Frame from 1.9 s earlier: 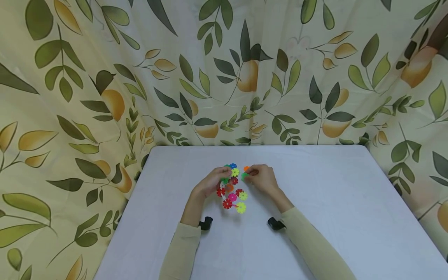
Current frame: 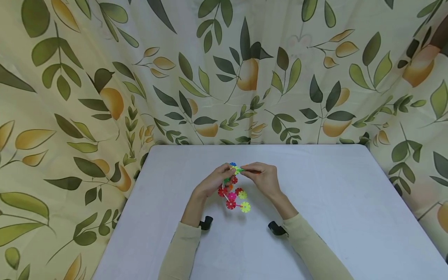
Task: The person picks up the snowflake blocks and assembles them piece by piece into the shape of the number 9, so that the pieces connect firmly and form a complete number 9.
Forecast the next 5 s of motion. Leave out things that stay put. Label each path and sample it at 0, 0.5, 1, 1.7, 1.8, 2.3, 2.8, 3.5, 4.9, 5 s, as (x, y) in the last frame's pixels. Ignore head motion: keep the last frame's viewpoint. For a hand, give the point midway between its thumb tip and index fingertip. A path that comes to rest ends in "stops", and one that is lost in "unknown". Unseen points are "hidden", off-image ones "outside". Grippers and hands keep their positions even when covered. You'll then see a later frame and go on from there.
orange snowflake block: hidden (254, 176) (253, 176) (243, 173) (243, 172) (242, 171) (242, 172) (238, 169) (234, 169) (234, 169)
right hand: (249, 171) (261, 171) (260, 177) (252, 168) (252, 167) (252, 167) (250, 168) (258, 161) (256, 169) (255, 170)

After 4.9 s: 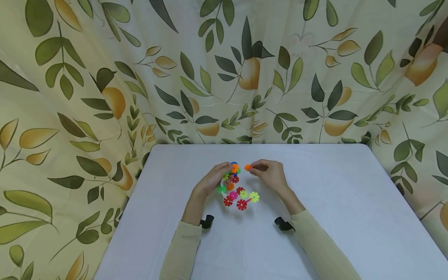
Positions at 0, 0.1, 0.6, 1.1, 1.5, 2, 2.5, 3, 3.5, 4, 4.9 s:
orange snowflake block: (248, 167) (248, 167) (248, 167) (248, 167) (248, 167) (248, 167) (248, 168) (244, 166) (240, 166) (241, 168) (239, 172)

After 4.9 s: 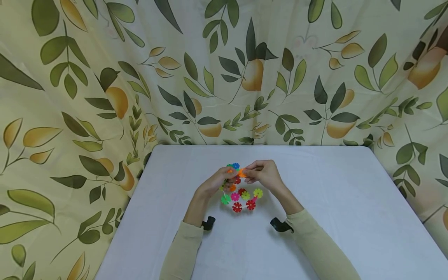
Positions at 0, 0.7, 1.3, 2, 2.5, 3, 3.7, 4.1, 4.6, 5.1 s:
multicolored snowflake block chain: (235, 202) (228, 204) (222, 202) stops
orange snowflake block: (242, 173) (236, 174) (226, 173) (226, 173) (225, 172) (225, 171) (225, 172) (220, 172) stops
dark blue snowflake block: (236, 175) (236, 175) (236, 175) (236, 172) (232, 172) (232, 172) (232, 172) (226, 172) hidden hidden
left hand: (244, 176) (241, 176) (232, 175) (233, 173) (233, 172) (233, 172) (233, 172) (228, 172) (232, 174) (233, 174)
right hand: (252, 171) (254, 175) (244, 174) (245, 172) (242, 173) (240, 173) (240, 173) (245, 170) stops

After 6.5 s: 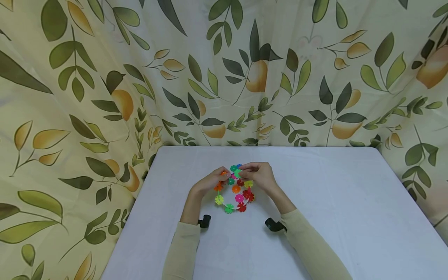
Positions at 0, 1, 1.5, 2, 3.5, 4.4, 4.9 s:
light green snowflake block: (237, 173) (234, 173) (230, 173) stops

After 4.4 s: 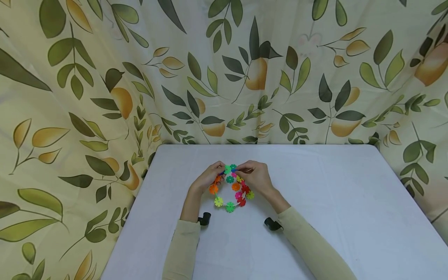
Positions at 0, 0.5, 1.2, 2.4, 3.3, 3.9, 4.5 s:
orange snowflake block: (214, 189) (214, 190) (211, 190) (208, 189) (212, 195) stops

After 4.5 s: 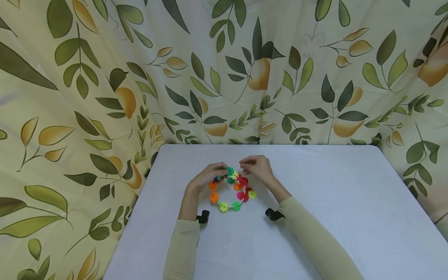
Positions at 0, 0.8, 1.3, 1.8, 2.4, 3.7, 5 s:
right hand: (249, 164) (248, 172) (246, 168) (245, 171) (244, 172) (249, 175) (253, 172)

